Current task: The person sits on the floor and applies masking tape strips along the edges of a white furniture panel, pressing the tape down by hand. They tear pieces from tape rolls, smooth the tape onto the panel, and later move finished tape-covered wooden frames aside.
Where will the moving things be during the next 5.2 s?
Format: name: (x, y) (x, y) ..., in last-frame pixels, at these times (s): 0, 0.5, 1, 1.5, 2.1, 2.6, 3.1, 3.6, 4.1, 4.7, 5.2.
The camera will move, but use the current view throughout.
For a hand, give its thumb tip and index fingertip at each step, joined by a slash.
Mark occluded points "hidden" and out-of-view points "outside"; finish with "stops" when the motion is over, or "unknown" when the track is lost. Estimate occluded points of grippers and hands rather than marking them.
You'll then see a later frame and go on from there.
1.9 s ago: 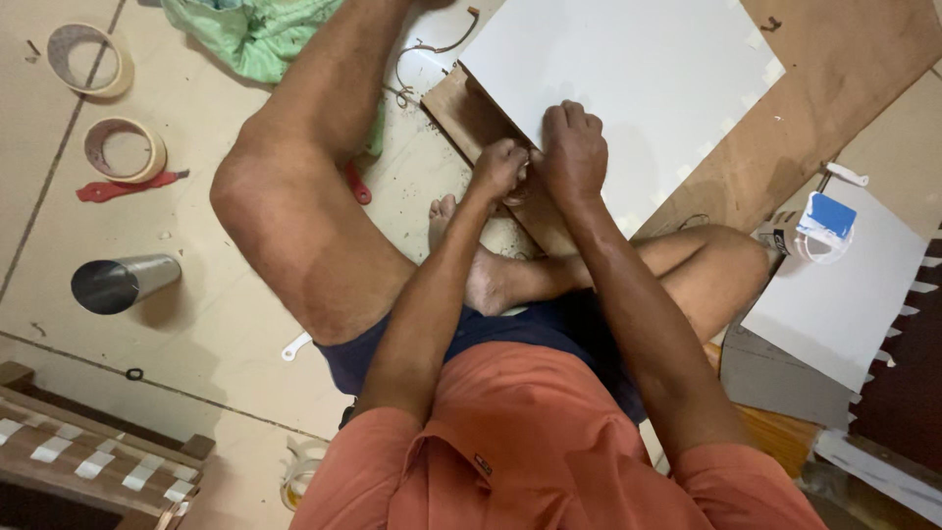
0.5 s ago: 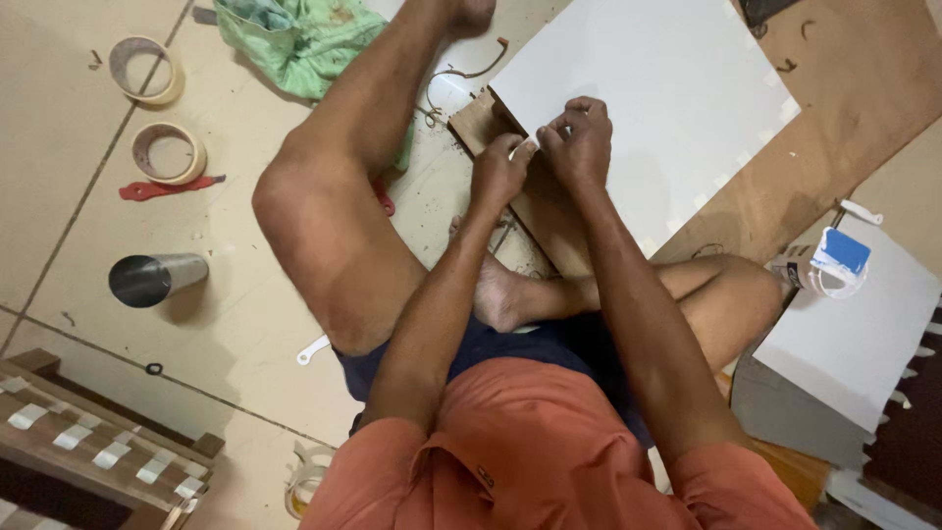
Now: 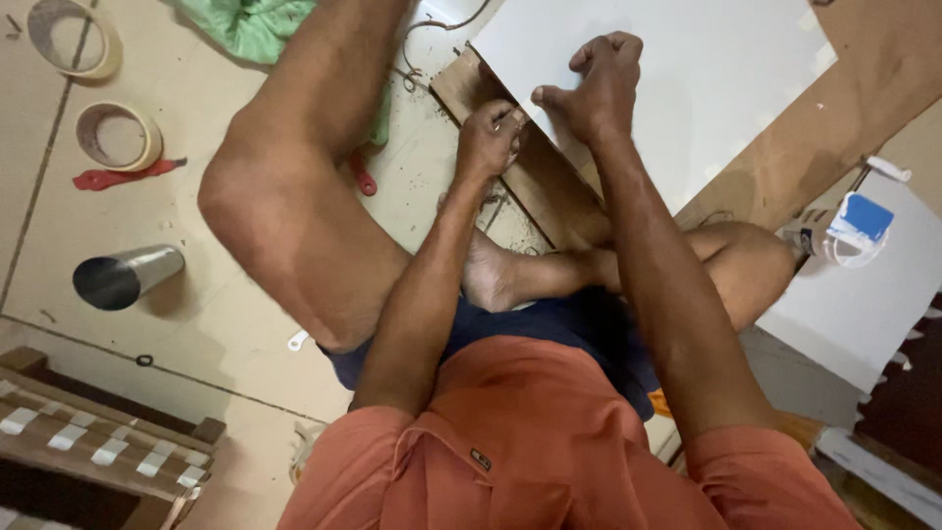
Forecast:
white-topped wooden stool: (659, 62) (654, 51) (650, 50) (652, 44) (652, 44) (654, 46) (655, 44) (657, 36) (663, 45) (664, 43) (674, 63)
masking tape roll: (511, 141) (510, 144) (514, 152) (504, 113) (482, 81) (479, 108) (480, 108) (482, 120) (437, 55) (455, 12) (525, 180)
left hand: (525, 112)/(524, 123) (523, 91)/(524, 105) (522, 85)/(527, 97) (506, 103)/(502, 64) (500, 57)/(484, 48) (498, 65)/(497, 62) (490, 55)/(493, 64) (495, 43)/(500, 59) (455, 25)/(428, 10) outside (550, 175)/(528, 154)
right hand: (539, 95)/(580, 73) (523, 108)/(546, 55) (530, 81)/(537, 65) (516, 95)/(525, 65) (505, 43)/(518, 48) (503, 51)/(545, 35) (488, 70)/(510, 28) (489, 42)/(497, 12) (491, 22)/outside (651, 190)/(692, 174) (746, 101)/(836, 71)

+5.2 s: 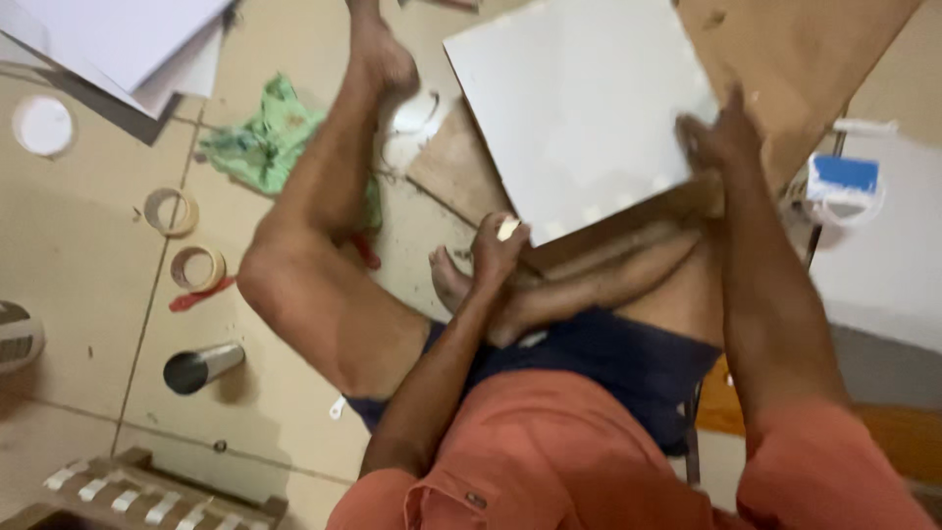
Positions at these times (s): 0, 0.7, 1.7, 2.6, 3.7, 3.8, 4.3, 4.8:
white-topped wooden stool: (586, 106) (606, 160) (616, 156) (609, 134) (634, 123) (628, 128) (620, 139) (620, 139)
masking tape roll: (506, 231) (532, 288) (533, 275) (540, 265) (542, 239) (546, 239) (577, 254) (570, 224)
left hand: (524, 221)/(504, 210) (543, 307)/(547, 269) (542, 251)/(543, 252) (551, 237)/(556, 243) (541, 232)/(547, 230) (549, 238)/(552, 220) (576, 258)/(575, 222) (586, 210)/(579, 218)
right hand: (671, 114)/(740, 68) (550, 285)/(554, 278) (556, 245)/(592, 198) (549, 242)/(562, 191) (604, 211)/(603, 165) (600, 230)/(607, 179) (587, 244)/(594, 226) (592, 197)/(597, 177)

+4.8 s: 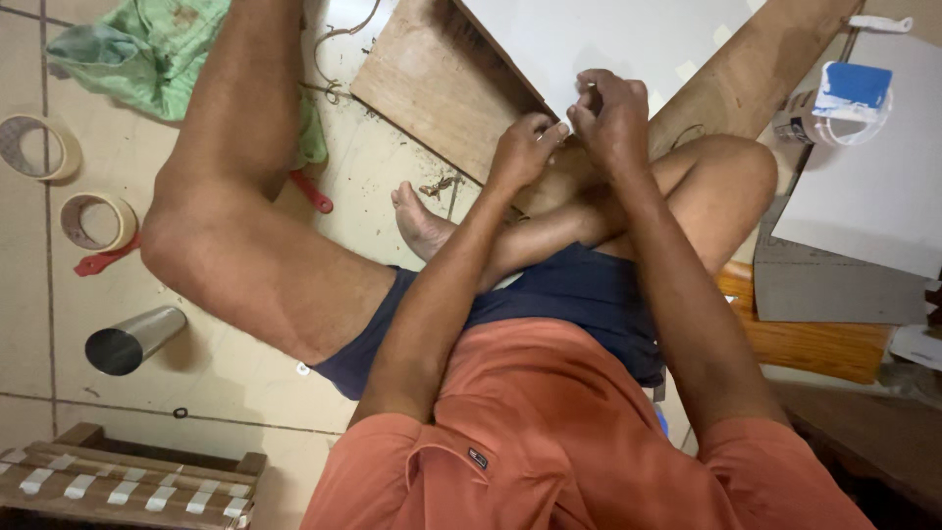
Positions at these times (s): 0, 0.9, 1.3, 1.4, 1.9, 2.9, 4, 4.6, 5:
white-topped wooden stool: (611, 29) (622, 9) (620, 6) (621, 9) outside outside outside outside outside
masking tape roll: (548, 143) (547, 150) (544, 164) (543, 173) (504, 138) (527, 118) (526, 132) (516, 154) (509, 83)
left hand: (567, 125)/(557, 134) (562, 120)/(561, 130) (560, 117)/(565, 131) (562, 117)/(569, 130) (509, 130)/(512, 123) (546, 97)/(539, 102) (541, 88)/(545, 104) (514, 95)/(523, 104) (514, 82)/(511, 43)
right hand: (575, 109)/(582, 84) (569, 129)/(582, 85) (568, 123)/(576, 75) (568, 126)/(576, 78) (574, 122)/(570, 73) (561, 79)/(571, 61) (539, 93)/(557, 41) (550, 73)/(548, 48) (545, 55)/(552, 9)

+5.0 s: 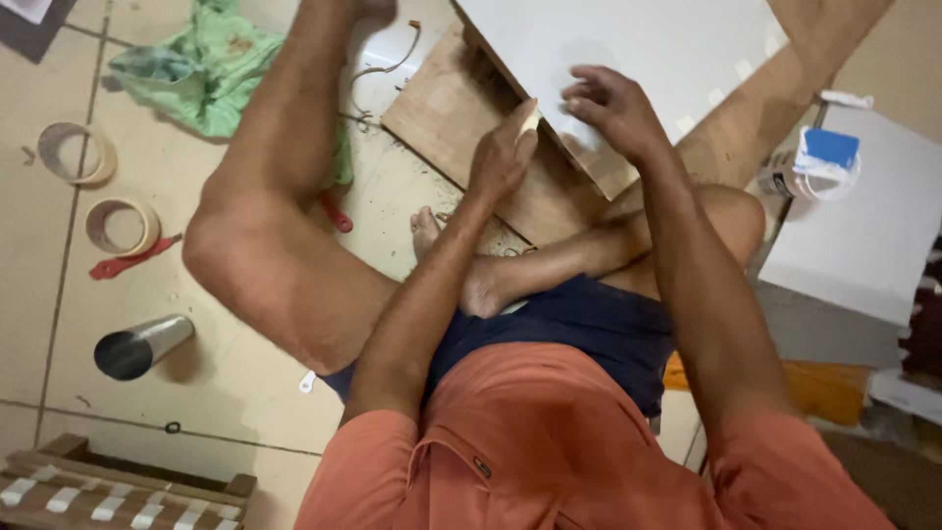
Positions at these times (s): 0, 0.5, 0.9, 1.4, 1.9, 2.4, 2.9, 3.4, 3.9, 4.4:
white-topped wooden stool: (626, 44) (626, 44) (630, 34) (623, 21) (622, 31) (624, 21) (624, 21) (622, 26) (619, 16) (618, 8)
masking tape roll: (525, 128) (517, 121) (517, 140) (512, 141) (513, 169) (494, 105) (489, 86) (492, 111) (494, 116) (496, 133)
left hand: (531, 128)/(530, 94) (534, 101)/(516, 85) (532, 108)/(531, 124) (528, 107)/(525, 119) (526, 107)/(532, 119) (498, 106)/(495, 78) (509, 64)/(487, 48) (502, 73)/(505, 80) (500, 69)/(505, 83) (506, 63)/(509, 81)
right hand: (561, 106)/(568, 68) (538, 87)/(543, 73) (535, 96)/(561, 57) (530, 105)/(558, 59) (533, 100)/(544, 70) (511, 106)/(523, 62) (509, 48)/(518, 48) (507, 56)/(536, 43) (498, 75)/(519, 36) (503, 51)/(507, 21)

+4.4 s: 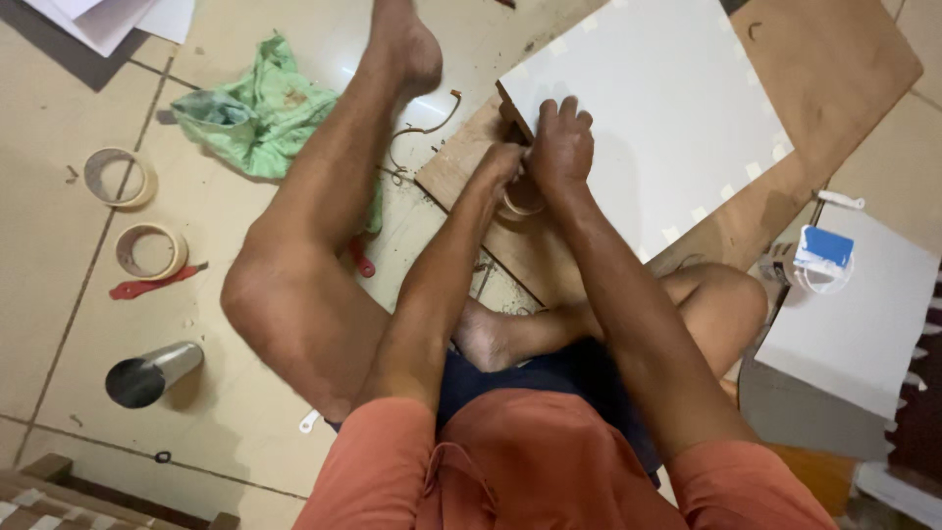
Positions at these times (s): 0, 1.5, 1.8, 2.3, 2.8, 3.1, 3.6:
masking tape roll: (520, 199) (494, 137) (490, 131) (492, 145) (494, 146) (494, 147) (486, 166)
left hand: (536, 137)/(538, 154) (509, 107)/(505, 107) (505, 100)/(502, 103) (510, 100)/(507, 108) (514, 95)/(510, 108) (512, 92)/(521, 103) (501, 98)/(505, 116)
right hand: (537, 131)/(545, 107) (522, 91)/(530, 92) (517, 81)/(530, 79) (513, 87)/(541, 78) (518, 87)/(538, 69) (502, 103)/(527, 60) (508, 68)/(514, 44)

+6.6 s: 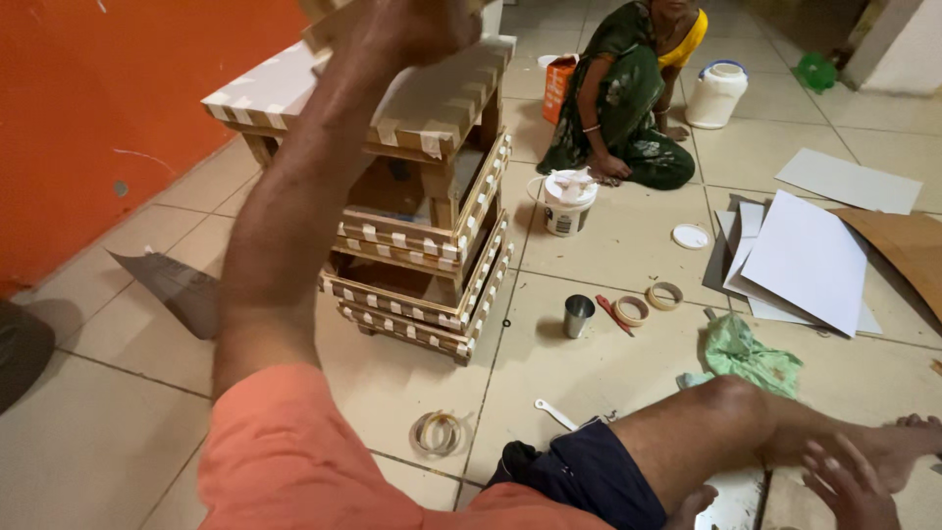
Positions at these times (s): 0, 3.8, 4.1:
left hand: (437, 60)/(439, 16) (435, 187)/(401, 153) (350, 177)/(307, 146)
right hand: (820, 448)/(821, 425) outside outside

